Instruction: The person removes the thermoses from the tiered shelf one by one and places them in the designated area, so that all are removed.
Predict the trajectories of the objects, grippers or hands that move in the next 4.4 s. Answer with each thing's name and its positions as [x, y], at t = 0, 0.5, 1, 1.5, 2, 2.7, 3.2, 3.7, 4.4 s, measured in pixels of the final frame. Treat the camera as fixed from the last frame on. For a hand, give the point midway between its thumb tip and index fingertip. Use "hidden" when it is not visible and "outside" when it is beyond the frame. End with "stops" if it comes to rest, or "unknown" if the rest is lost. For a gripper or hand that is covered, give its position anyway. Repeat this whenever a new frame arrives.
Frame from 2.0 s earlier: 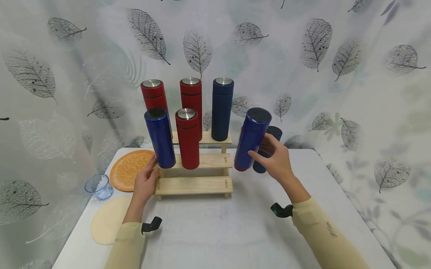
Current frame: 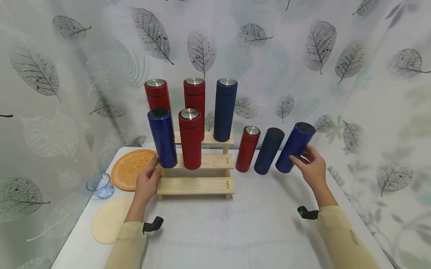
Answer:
left hand: [161, 162] [161, 162] [161, 162] [161, 162] [161, 162] [161, 162] [161, 162] [161, 162] [161, 171]
right hand: [297, 150] [294, 152] [293, 154] [294, 155] [299, 158] [279, 155] [260, 153] [234, 153] [213, 147]

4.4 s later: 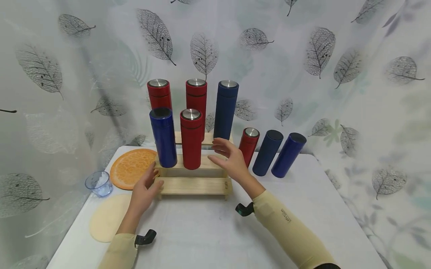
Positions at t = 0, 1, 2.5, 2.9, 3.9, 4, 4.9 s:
red thermos with steel top: [191, 139] [191, 139] [194, 140] [202, 139] [217, 140] [219, 140] [241, 142]
left hand: [161, 170] [162, 179] stops
right hand: [213, 148] [202, 146] [198, 144] [206, 144] [221, 145] [223, 145] [243, 148]

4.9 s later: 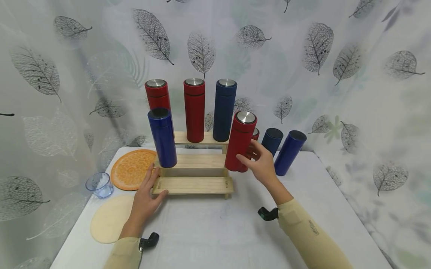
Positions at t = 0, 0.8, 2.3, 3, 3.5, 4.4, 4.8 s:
red thermos with steel top: [240, 141] [252, 147] [249, 165] stops
right hand: [242, 147] [254, 153] [251, 170] [251, 170] [253, 171] [268, 144] [253, 140]

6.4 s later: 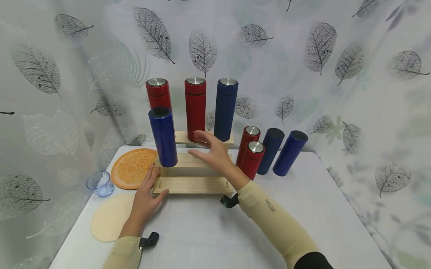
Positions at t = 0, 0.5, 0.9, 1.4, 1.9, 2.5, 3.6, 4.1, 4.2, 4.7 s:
glossy blue thermos: [163, 137] [163, 137] [163, 137] [163, 137] [163, 137] [165, 138] [184, 139] [192, 141] [194, 142] [204, 147]
right hand: [193, 142] [184, 141] [176, 140] [171, 140] [169, 140] [170, 141] [187, 144] [197, 144] [198, 145] [209, 150]

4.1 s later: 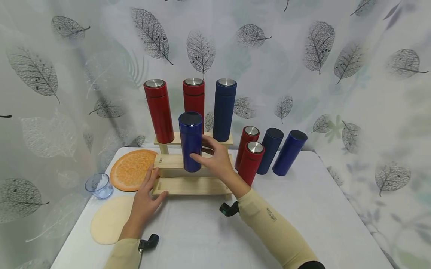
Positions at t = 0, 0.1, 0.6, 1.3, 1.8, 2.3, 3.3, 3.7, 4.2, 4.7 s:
glossy blue thermos: [191, 142] [193, 143] [203, 147] [218, 154] [225, 162] [236, 170] [258, 173] [269, 171] [273, 168] [273, 169]
right hand: [196, 145] [197, 146] [208, 151] [221, 159] [229, 167] [240, 175] [262, 178] [272, 176] [276, 172] [277, 172]

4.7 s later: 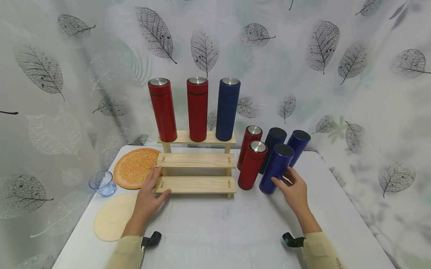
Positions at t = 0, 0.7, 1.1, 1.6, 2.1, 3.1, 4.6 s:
right hand: [280, 171] [280, 173] [280, 173] [292, 164] [294, 141] [259, 111] [234, 101]

